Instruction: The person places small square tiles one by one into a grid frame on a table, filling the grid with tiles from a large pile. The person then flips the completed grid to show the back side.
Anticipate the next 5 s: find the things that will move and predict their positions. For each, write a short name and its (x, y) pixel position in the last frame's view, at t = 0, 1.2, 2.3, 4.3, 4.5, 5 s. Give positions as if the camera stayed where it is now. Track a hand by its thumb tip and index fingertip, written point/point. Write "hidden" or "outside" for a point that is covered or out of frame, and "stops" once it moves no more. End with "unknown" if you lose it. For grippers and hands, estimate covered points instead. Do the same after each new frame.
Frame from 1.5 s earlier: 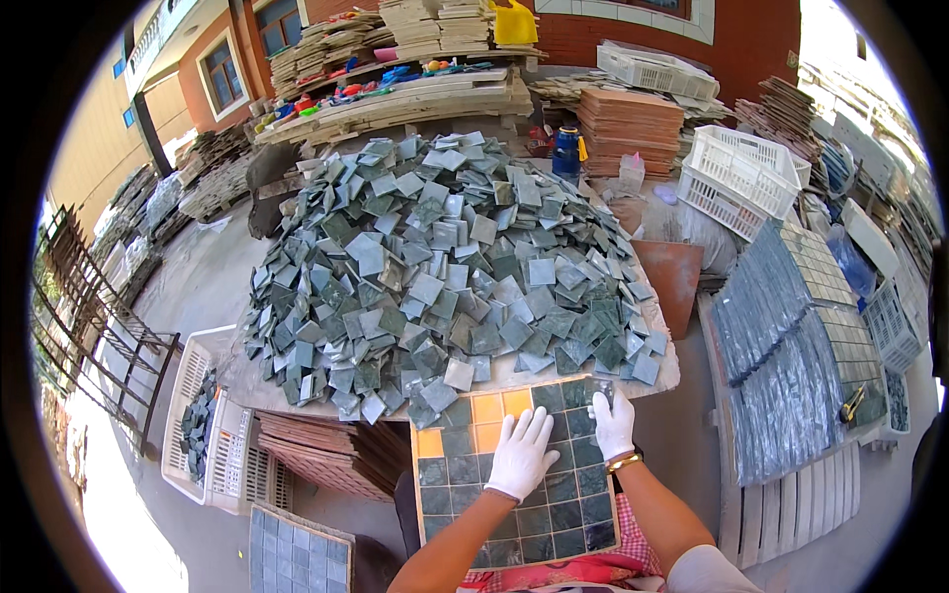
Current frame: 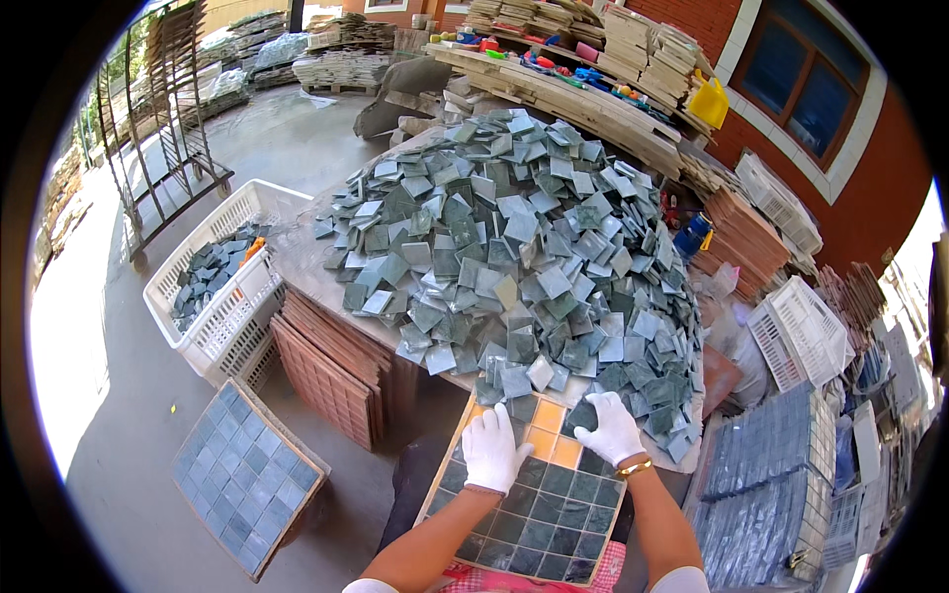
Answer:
square dark green tile: (583, 417) (546, 379) (519, 380) hidden hidden hidden
left hand: (525, 446)/(498, 408) (527, 478)/(520, 445) (492, 405)/(487, 364) (481, 417)/(474, 408) (504, 463)/(502, 451) (499, 417)/(495, 378)
right hand: (577, 428)/(588, 399) (551, 386)/(551, 365) (516, 391)/(532, 369) (550, 510)/(566, 480) (532, 521)/(541, 487) (588, 435)/(627, 404)

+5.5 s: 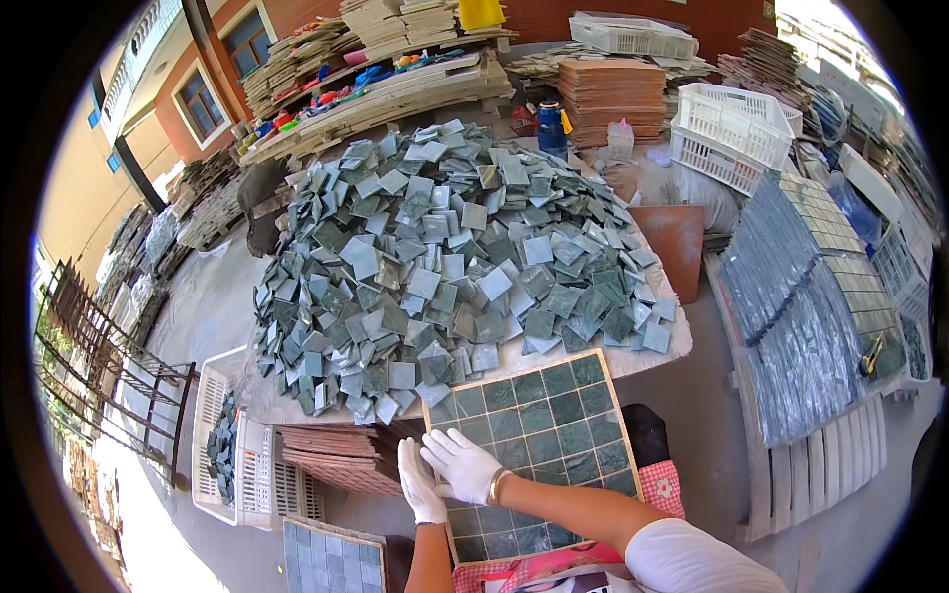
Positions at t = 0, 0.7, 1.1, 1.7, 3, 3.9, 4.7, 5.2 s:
square green stone tile: (605, 428) (605, 428) (605, 428) (601, 426) (260, 457) hidden hidden hidden
square dark green tile: hidden hidden hidden hidden hidden (602, 366) (605, 427) (605, 427)
left hand: (398, 458)/(402, 440) (537, 517)/(516, 477) (502, 526)/(473, 495) (469, 543)/(440, 517) (281, 459)/(266, 453) (353, 563)/(362, 550) (398, 528)/(404, 518) (413, 528)/(415, 516)
right hand: (436, 491)/(425, 446) (589, 539)/(575, 508) (579, 456)/(593, 410) (588, 453)/(588, 424) (613, 458)/(606, 441) (605, 394)/(598, 359) (598, 440)/(604, 392) (584, 514)/(572, 495)

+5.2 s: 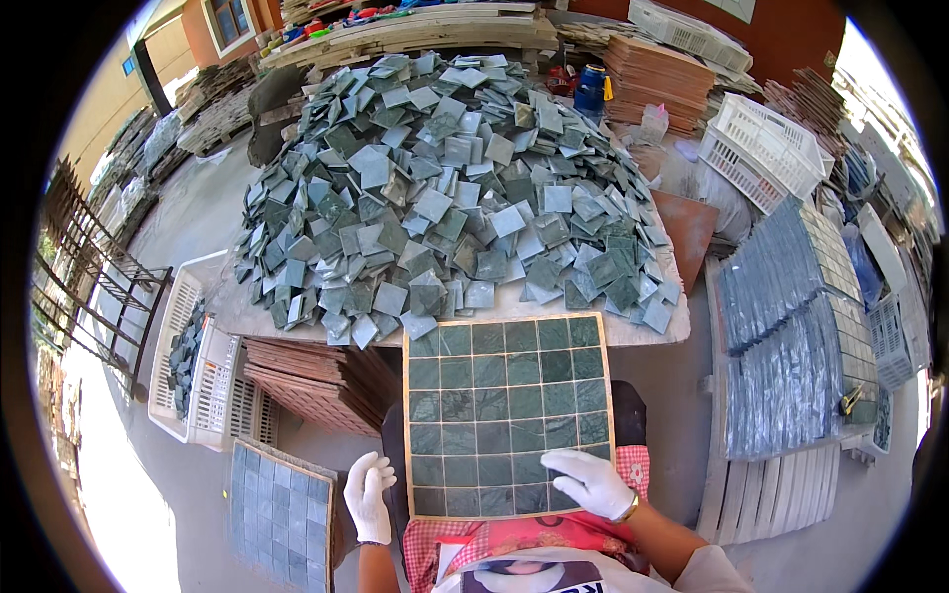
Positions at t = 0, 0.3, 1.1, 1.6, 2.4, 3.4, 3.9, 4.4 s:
orange grid mold: (308, 403) (308, 403) (308, 403) (308, 403) (296, 395) (286, 413) (278, 424) (211, 437)
left hand: (371, 467)/(375, 454) (380, 476)/(370, 457) (455, 319)/(430, 286) (565, 321)/(568, 290) (330, 386)/(328, 398) (328, 411)/(332, 416) (264, 429)/(267, 425) (162, 537)/(146, 500)
right hand: (554, 484)/(546, 460) (635, 435)/(637, 415) (595, 446)/(597, 432) (596, 445)/(597, 432) (603, 438)/(602, 427) (604, 437)/(605, 426) (590, 427)/(591, 408) (352, 484)/(310, 451)

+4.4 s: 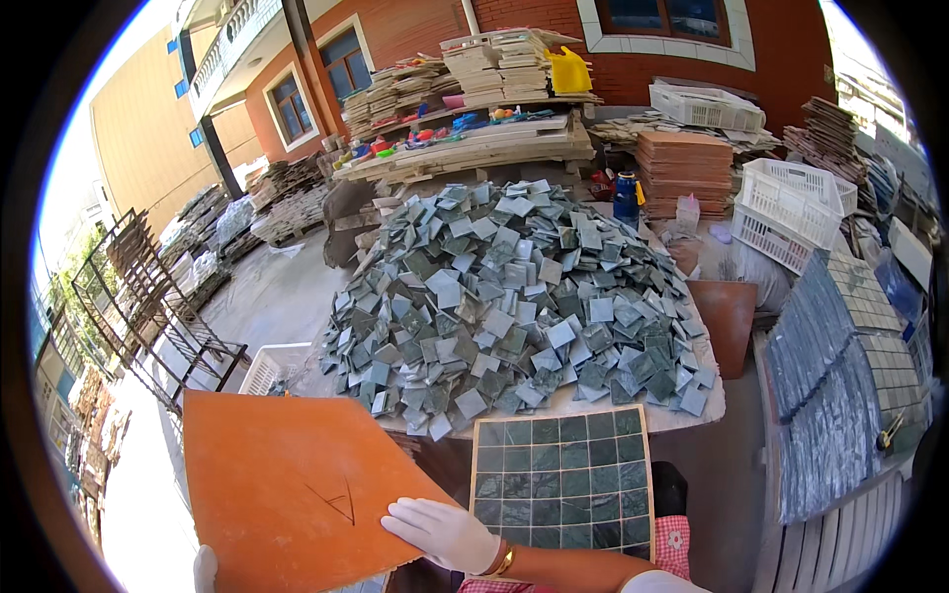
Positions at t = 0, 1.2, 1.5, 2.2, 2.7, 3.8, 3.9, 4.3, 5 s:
orange grid mold: (304, 489) (590, 484) stops
left hand: (233, 554)/(224, 526) (492, 545)/(490, 551) (497, 549)/(489, 556) (493, 541)/(475, 552) (555, 558)/(551, 517) (508, 568)/(510, 546) (489, 562)/(489, 539) (475, 541)/(472, 516) (509, 485)/(487, 483)
right hand: (415, 543)/(384, 512) (678, 512)/(670, 521) (679, 512)/(682, 516) (686, 508)/(691, 523) (685, 507)/(690, 522) (689, 519)/(678, 527) (689, 524)/(679, 532) (677, 536)/(677, 534) (693, 522)/(686, 532)

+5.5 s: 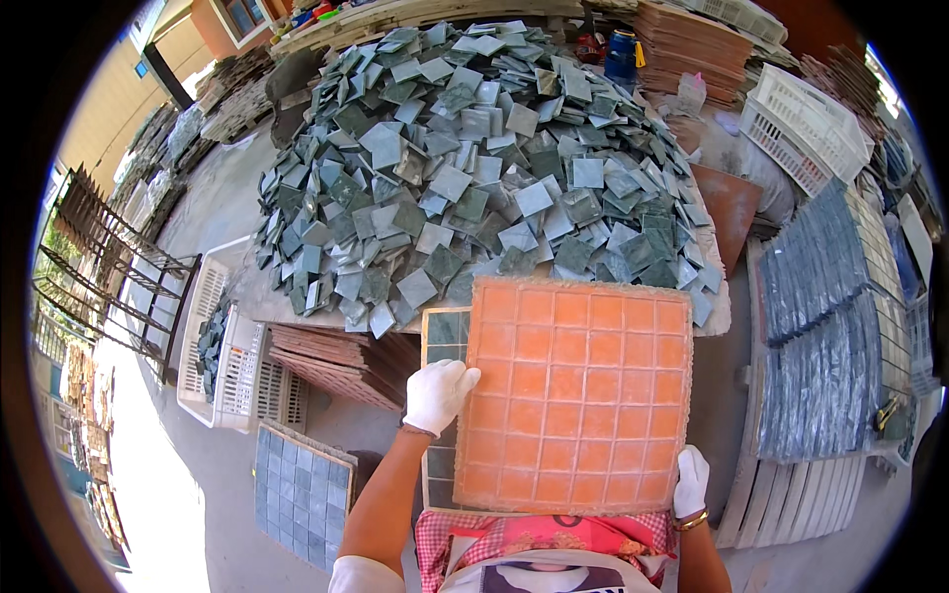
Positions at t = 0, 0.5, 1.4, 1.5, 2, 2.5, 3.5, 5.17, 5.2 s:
left hand: (477, 371)/(457, 383) (477, 379)/(462, 393) (481, 384)/(463, 392) (478, 387)/(458, 397) (449, 460)/(432, 472) (423, 448)/(404, 447) (442, 471)/(426, 479) (456, 461)/(442, 470) (454, 464)/(441, 473)
right hand: (684, 451)/(674, 462) (685, 450)/(676, 457) (488, 355)/(485, 319) (479, 352)/(480, 315) (479, 357)/(483, 319) (481, 356)/(484, 317) (483, 348)/(489, 320) stops

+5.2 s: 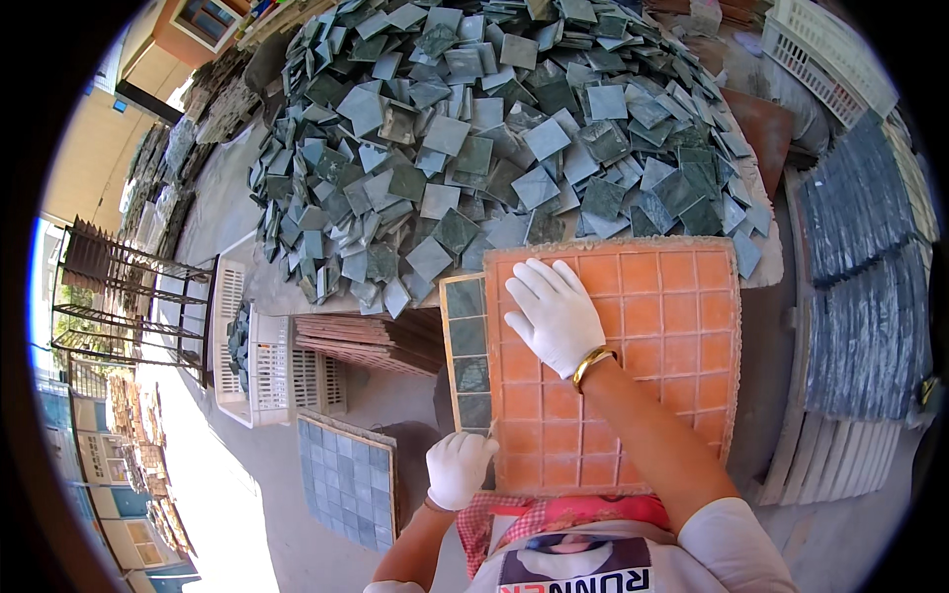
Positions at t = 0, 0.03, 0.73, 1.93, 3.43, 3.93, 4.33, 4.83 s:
left hand: (494, 439)/(479, 451) (492, 442)/(479, 454) (450, 528)/(443, 531) (521, 482)/(507, 486) (501, 438)/(487, 448) (458, 509)/(454, 500) (516, 437)/(485, 438) (497, 447)/(496, 447)

